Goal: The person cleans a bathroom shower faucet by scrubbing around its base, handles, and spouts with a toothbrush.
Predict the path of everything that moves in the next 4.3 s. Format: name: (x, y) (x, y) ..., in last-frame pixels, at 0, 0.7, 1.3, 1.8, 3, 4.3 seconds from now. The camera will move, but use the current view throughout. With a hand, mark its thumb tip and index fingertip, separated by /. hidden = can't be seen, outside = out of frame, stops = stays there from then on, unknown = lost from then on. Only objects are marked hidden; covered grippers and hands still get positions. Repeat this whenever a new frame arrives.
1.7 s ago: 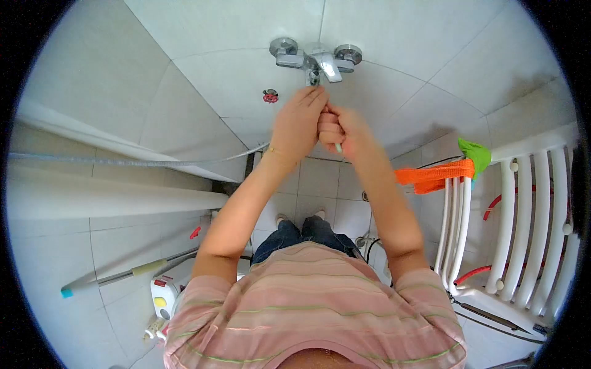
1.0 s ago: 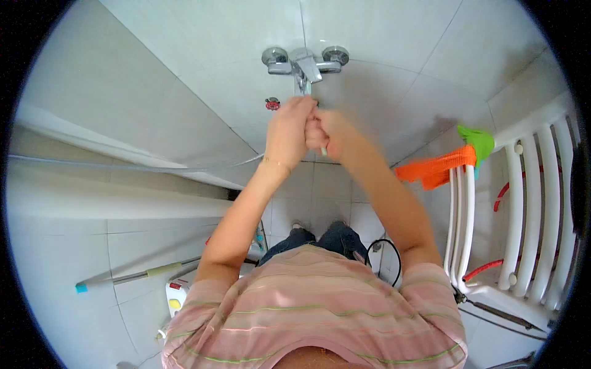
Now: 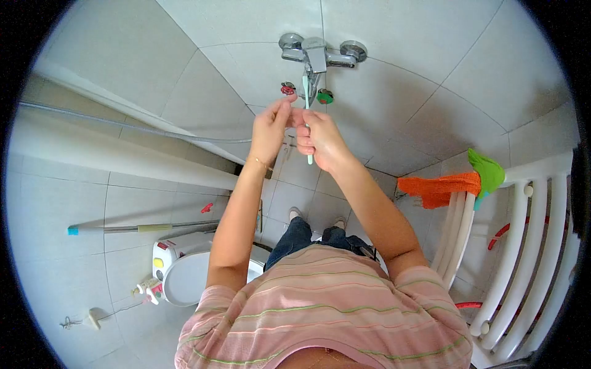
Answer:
pale green toothbrush: (307, 118) (295, 112) (297, 109) (297, 121) (287, 102) (308, 87)
left hand: (292, 107)/(295, 98) (304, 82)/(303, 70) (305, 84)/(304, 71) (304, 93)/(302, 79) (301, 82)/(309, 69) (309, 64)/(309, 74)
right hand: (304, 110)/(299, 120) (293, 95)/(292, 100) (294, 96)/(293, 104) (294, 103)/(294, 111) (284, 90)/(276, 94) (302, 94)/(297, 105)

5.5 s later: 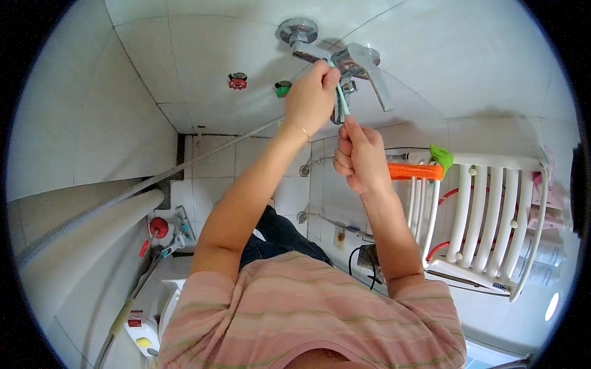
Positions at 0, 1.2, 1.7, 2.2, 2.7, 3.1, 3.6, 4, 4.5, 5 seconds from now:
pale green toothbrush: (344, 106) (320, 103) (318, 108) (295, 88) (278, 81) (273, 65) (277, 64) (271, 62) (274, 53) (279, 58)
left hand: (337, 72)/(328, 82) (328, 78)/(320, 84) (328, 83)/(320, 87) (303, 66)/(296, 72) (286, 57)/(277, 66) (288, 45)/(280, 63) (294, 49)/(282, 70) (298, 47)/(283, 71) (299, 37)/(283, 61) (310, 44)/(286, 60)
right hand: (351, 118)/(347, 138) (308, 121)/(309, 117) (288, 125)/(301, 113) (268, 118)/(278, 98) (255, 109)/(251, 104) (317, 132)/(305, 137) (308, 137)/(297, 144) (294, 141)/(282, 151) (276, 144)/(264, 155) (268, 144)/(253, 154)

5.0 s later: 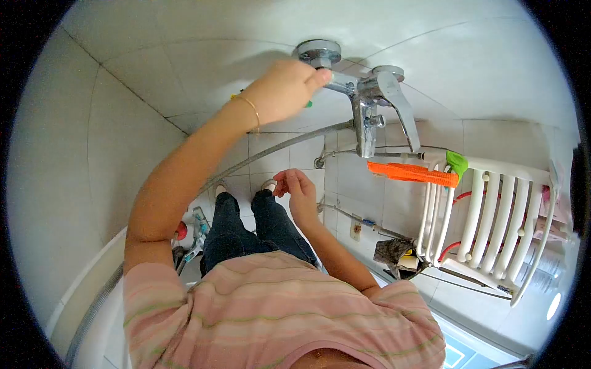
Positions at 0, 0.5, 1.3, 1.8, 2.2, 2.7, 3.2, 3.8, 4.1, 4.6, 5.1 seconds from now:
pale green toothbrush: (300, 88) (297, 77) (301, 127) (318, 136) (315, 138) (315, 139) (313, 136) (331, 144) (325, 141) (306, 137) (316, 135)
left hand: (335, 74)/(307, 87) (330, 65)/(298, 84) (307, 70)/(302, 102) (315, 75)/(316, 111) (305, 77)/(308, 106) (304, 77)/(307, 108) (298, 73)/(304, 105) (322, 81)/(322, 106) (324, 84)/(317, 106) (308, 79)/(298, 105) (296, 77)/(310, 87)
right hand: (290, 170)/(276, 179) (294, 170)/(281, 178) (287, 168)/(276, 176) (288, 170)/(280, 176) (297, 171)/(287, 180) (301, 169)/(290, 179) (299, 168)/(287, 175) (316, 170)/(301, 178) (325, 180)/(309, 186) (341, 146)/(304, 156) (321, 129)/(312, 137)

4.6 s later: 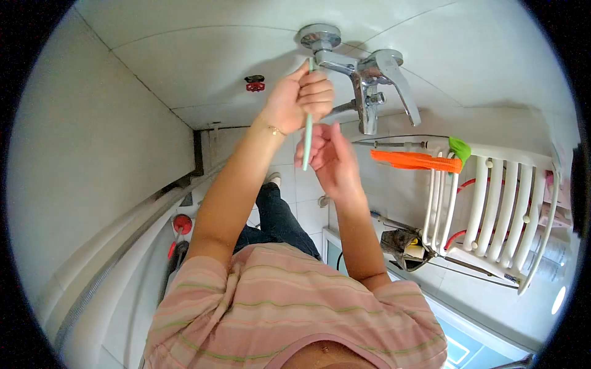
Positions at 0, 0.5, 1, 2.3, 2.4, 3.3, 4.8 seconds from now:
pale green toothbrush: (308, 115) (318, 111) (333, 112) (316, 114) (326, 110) (335, 110) (328, 110)
left hand: (309, 61)/(300, 84) (298, 58)/(312, 69) (316, 50)/(321, 56) (314, 41)/(318, 49) (312, 40)/(313, 45) (330, 56)/(330, 50) (328, 66)/(332, 53)
right hand: (343, 122)/(307, 133) (323, 106)/(314, 113) (334, 110)/(327, 120) (314, 110)/(309, 124) (321, 105)/(316, 116) (334, 104)/(326, 113) (329, 100)/(321, 113)

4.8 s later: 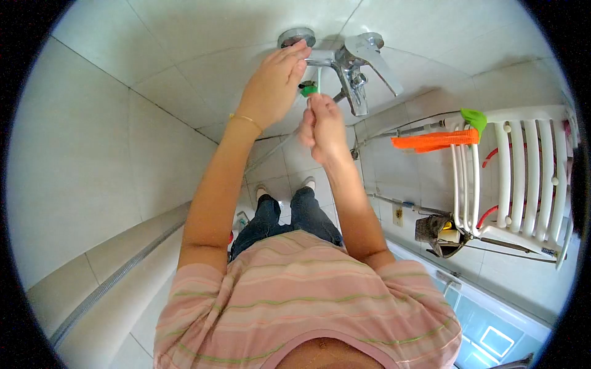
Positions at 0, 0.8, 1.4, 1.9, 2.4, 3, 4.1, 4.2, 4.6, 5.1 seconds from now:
pale green toothbrush: (318, 101) (319, 98) (312, 104) (304, 102) (328, 103) (313, 101) (373, 104) (375, 104) (384, 98) (363, 99)
left hand: (302, 64)/(307, 53) (307, 77)/(319, 53) (295, 71)/(321, 51) (288, 68)/(321, 52) (290, 69)/(323, 53) (307, 70)/(326, 52) (365, 96)/(348, 73) (368, 96)/(348, 72) (360, 94)/(335, 71) (359, 92)/(335, 70)
right hand: (316, 93)/(311, 106) (318, 95)/(312, 107) (309, 98)/(305, 110) (302, 97)/(299, 110) (324, 100)/(319, 109) (311, 100)/(305, 112) (367, 103)/(369, 110) (370, 106)/(372, 112) (380, 96)/(378, 102) (357, 102)/(359, 111)

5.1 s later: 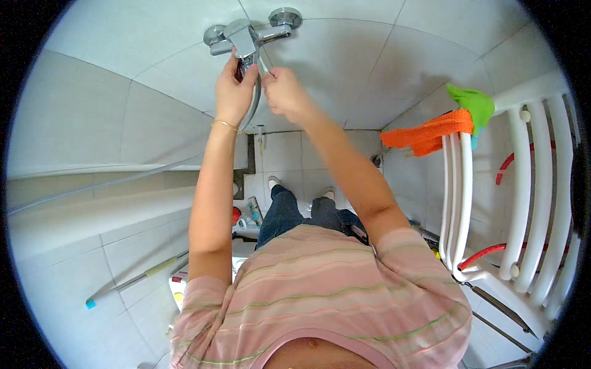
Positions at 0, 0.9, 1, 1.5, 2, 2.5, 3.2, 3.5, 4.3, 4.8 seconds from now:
pale green toothbrush: (269, 74) (274, 74) (288, 68) (269, 76) (293, 64) (280, 71) (306, 47) (306, 43) (282, 71) (280, 96)
left hand: (255, 67)/(240, 53) (254, 69)/(236, 52) (254, 69)/(235, 52) (254, 69)/(237, 52) (253, 69)/(234, 51) (254, 69)/(235, 52) (255, 70)/(235, 53) (254, 67)/(235, 51) (248, 80)/(232, 62) (255, 88)/(238, 72)
right hand: (262, 77)/(265, 86) (270, 78)/(269, 89) (280, 72)/(275, 84) (267, 75)/(269, 84) (282, 67)/(280, 76) (277, 73)/(275, 85) (315, 59)/(315, 55) (308, 57)/(309, 54) (287, 78)/(289, 77) (287, 101)/(286, 98)

